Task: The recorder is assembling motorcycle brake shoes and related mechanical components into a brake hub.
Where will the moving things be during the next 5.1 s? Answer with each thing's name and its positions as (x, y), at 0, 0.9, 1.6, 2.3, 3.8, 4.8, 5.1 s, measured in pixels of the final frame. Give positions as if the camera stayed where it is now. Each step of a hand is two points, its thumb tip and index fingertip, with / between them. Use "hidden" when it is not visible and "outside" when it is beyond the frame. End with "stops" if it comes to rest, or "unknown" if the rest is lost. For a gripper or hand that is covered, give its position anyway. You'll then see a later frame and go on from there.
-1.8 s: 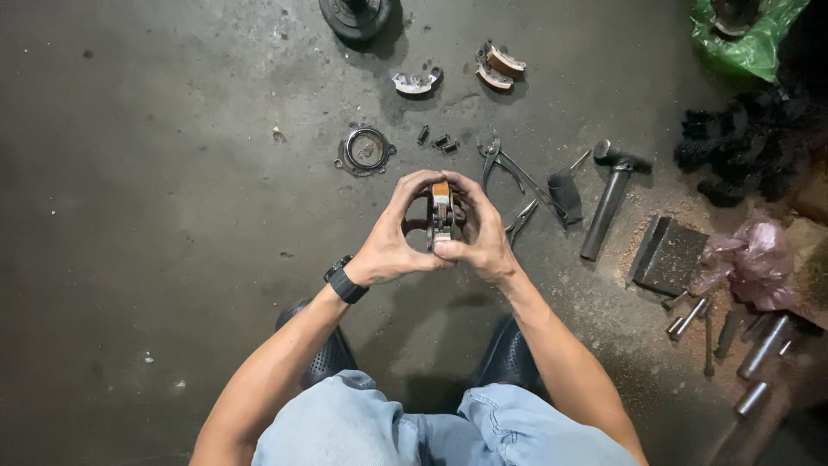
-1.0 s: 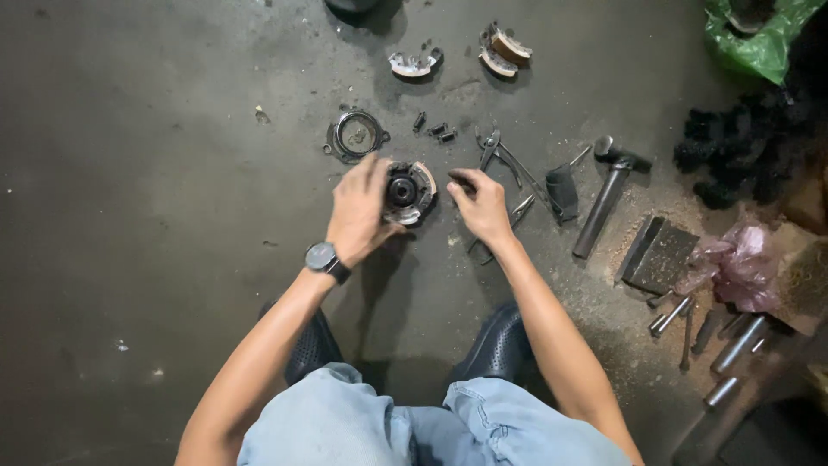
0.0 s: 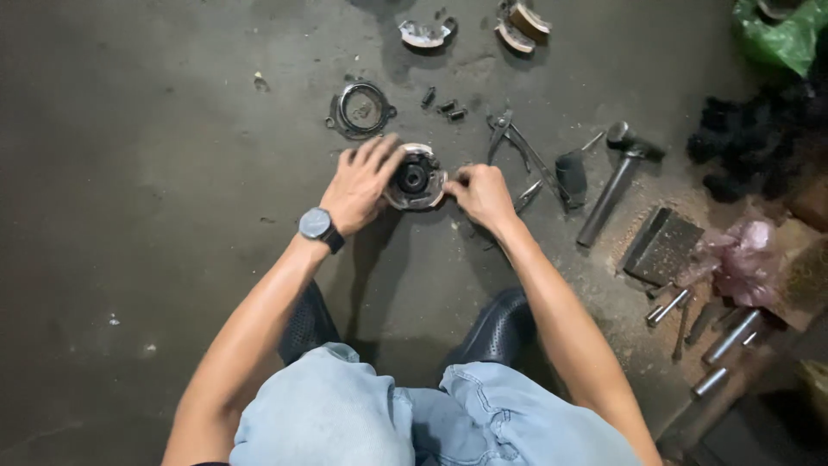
round hub assembly with brake shoes: (414, 176) (428, 177) (444, 177) stops
metal pliers with curved handles: (506, 137) (506, 137) (506, 137) (647, 119) (451, 199) stops
small black coil spring: (457, 114) (457, 114) (446, 155) (408, 158) hidden hidden hidden
left hand: (381, 202)/(402, 147) (414, 216)/(403, 157) (439, 161)/(442, 154) (403, 151)/(411, 138) (418, 179)/(433, 159) (424, 174)/(434, 159) (425, 174)/(434, 161)
right hand: (447, 185)/(454, 179) (458, 167)/(454, 155) (450, 166)/(449, 160) (641, 99)/(652, 95) (446, 207)/(448, 213) (436, 213)/(429, 226) (443, 210)/(438, 225)

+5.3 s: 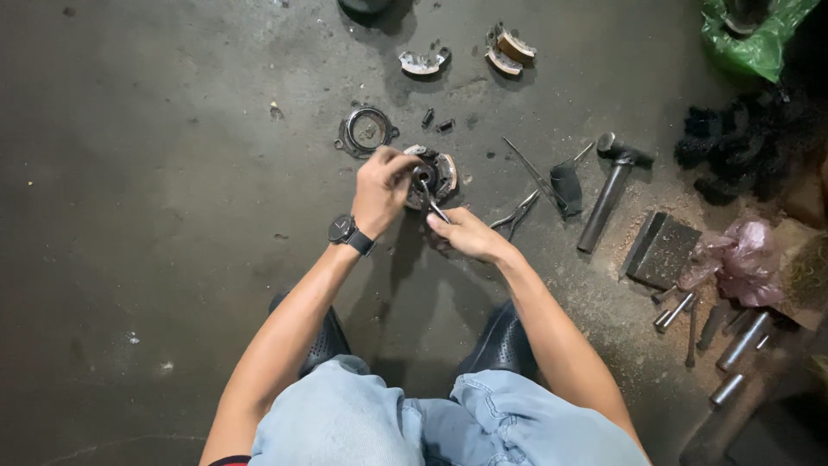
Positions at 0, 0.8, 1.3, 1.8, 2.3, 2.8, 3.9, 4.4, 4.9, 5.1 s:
metal pliers with curved handles: (436, 207) (433, 202) (434, 201) (437, 200) (434, 203) (460, 186) (488, 167) (488, 173) (460, 176) (478, 166)
small black coil spring: hidden (404, 157) hidden hidden hidden (410, 161) (410, 181) (430, 185) hidden hidden
left hand: (407, 172)/(418, 158) (396, 159)/(399, 141) (405, 175)/(412, 159) (411, 181)/(419, 163) (406, 182)/(418, 165) (407, 165)/(406, 158) (401, 184)/(403, 181) (423, 200)/(422, 188) (419, 201)/(423, 181) (419, 220)/(388, 161)
right hand: (430, 219)/(436, 234) (427, 208)/(435, 229) (429, 211)/(439, 227) (430, 207)/(434, 226) (420, 221)/(434, 235) (451, 198)/(441, 201) (492, 179)/(494, 160) (477, 159)/(477, 156) (449, 160)/(449, 167) (466, 156)/(468, 144)

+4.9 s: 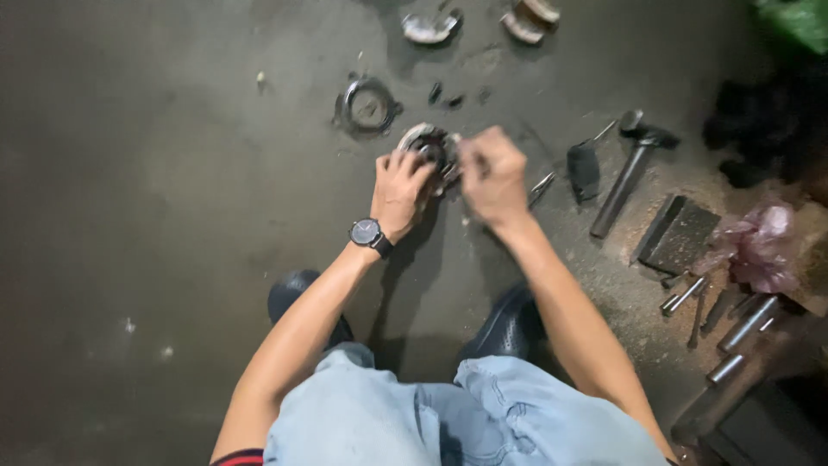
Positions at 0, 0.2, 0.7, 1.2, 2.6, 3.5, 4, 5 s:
metal pliers with curved handles: (476, 163) (494, 150) (477, 173) (497, 192) (450, 182) (449, 181) (461, 172) (447, 181)
small black coil spring: (435, 93) (435, 93) (435, 93) (431, 97) (440, 144) (447, 141) (405, 125) (432, 146)
left hand: (429, 187)/(434, 166) (428, 207)/(397, 144) (429, 204)/(405, 142) (428, 111)/(422, 93) (423, 156)/(432, 138) (427, 151)/(435, 137) (399, 132)/(398, 109) (419, 152)/(426, 138)
right hand: (464, 145)/(464, 152) (480, 140)/(482, 126) (463, 165)/(465, 144) (500, 206)/(509, 196) (444, 192)/(456, 203) (437, 196)/(432, 211) (452, 181)/(440, 190) (439, 191)/(449, 204)

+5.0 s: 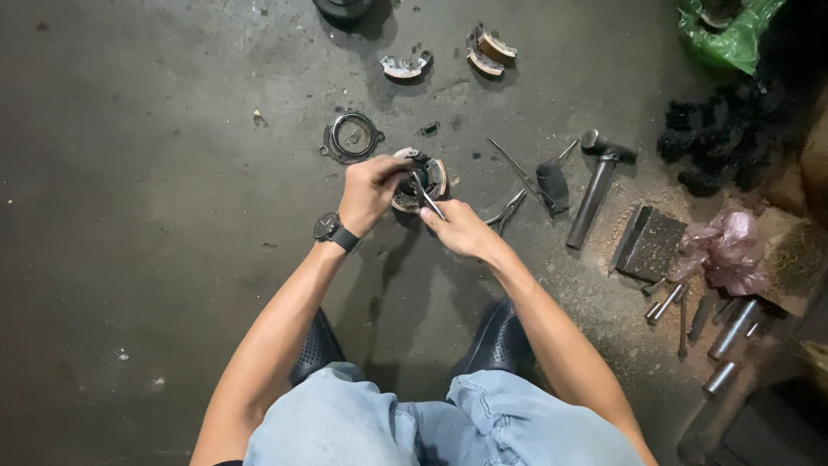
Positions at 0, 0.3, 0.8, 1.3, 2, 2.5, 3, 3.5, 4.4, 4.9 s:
metal pliers with curved handles: (431, 202) (430, 201) (425, 201) (432, 203) (457, 185) (455, 178) (470, 175) (444, 190) (535, 155) (454, 175)
small black coil spring: (411, 168) (411, 169) (414, 162) hidden hidden (423, 205) hidden hidden hidden hidden
small black coil spring: (430, 128) (430, 128) (430, 128) (430, 128) (430, 128) (430, 128) (430, 128) (430, 128) (398, 135) (388, 139)
left hand: (402, 175)/(408, 161) (401, 182)/(411, 163) (399, 176)/(411, 158) (393, 165)/(389, 155) (396, 178)/(397, 171) (419, 213)/(418, 200) (411, 205)/(415, 192) (404, 204)/(415, 191) (400, 143)/(399, 130) (381, 143)/(387, 131)
right hand: (423, 211)/(435, 223) (422, 213)/(431, 224) (413, 217)/(415, 226) (428, 215)/(421, 221) (443, 202)/(436, 192) (446, 196)/(440, 190) (456, 170)/(458, 159) (430, 188)/(431, 182) (543, 176)/(534, 152) (441, 191)/(423, 194)

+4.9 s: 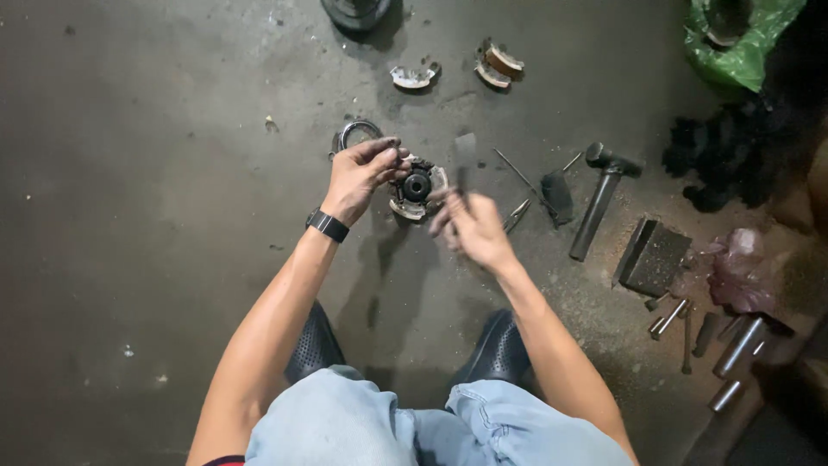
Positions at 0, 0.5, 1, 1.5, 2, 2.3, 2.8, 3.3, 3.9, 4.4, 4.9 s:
metal pliers with curved handles: (462, 184) (435, 200) (435, 201) (431, 207) (437, 209) (436, 205) (443, 205) (431, 207) stops
small black coil spring: (397, 148) (418, 162) (424, 169) (427, 169) (413, 165) (405, 163) (393, 160) (407, 164) (419, 177) stops
left hand: (390, 152)/(396, 140) (404, 166)/(408, 151) (410, 181)/(417, 165) (413, 184)/(420, 169) (400, 164)/(405, 152) (396, 163)/(395, 150) (387, 160)/(392, 148) (399, 170)/(403, 157) (404, 188)/(412, 174) (412, 187)/(417, 172) (411, 188)/(419, 172)
right hand: (448, 200)/(431, 202) (428, 211)/(431, 216) (431, 213)/(436, 226) (417, 227)/(421, 233) (431, 216)/(428, 235) (430, 216)/(432, 215) (439, 211)/(455, 181) (426, 215)/(432, 227) (428, 218)/(438, 231) (428, 217)/(433, 232) (421, 223)/(427, 226)

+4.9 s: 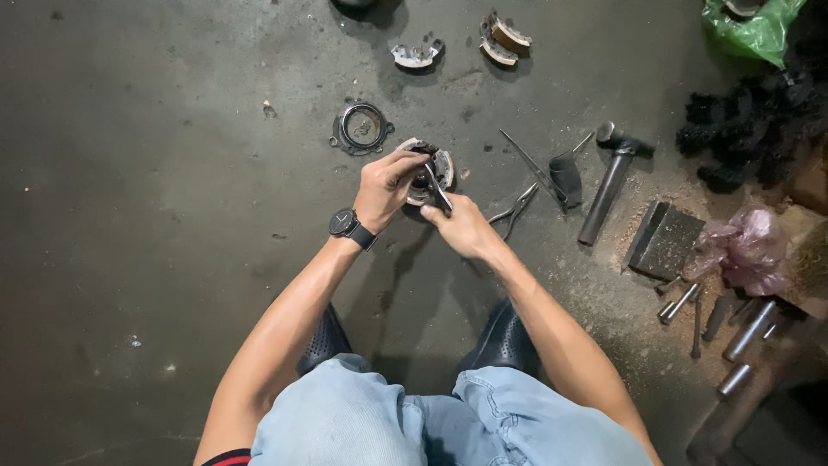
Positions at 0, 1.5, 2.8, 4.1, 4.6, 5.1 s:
round hub assembly with brake shoes: (426, 173) (426, 173) (424, 169) (441, 170) (449, 185) (437, 189)
metal pliers with curved handles: (437, 192) (468, 179) (490, 178) (548, 129) stops
thin screwdriver: (534, 166) (534, 166) (534, 166) (523, 163) (467, 187) (446, 192)
small black coil spring: (430, 155) (442, 197) (438, 184) hidden hidden hidden
left hand: (416, 171)/(424, 155) (436, 197)/(440, 192) (419, 196)/(430, 182) (425, 211)/(416, 141) (435, 223)/(422, 151) (414, 193)/(412, 155)
right hand: (426, 208)/(432, 211) (450, 197)/(448, 189) (476, 166)/(478, 163) (527, 183)/(540, 171) (480, 193)/(483, 190) (457, 193)/(460, 190)

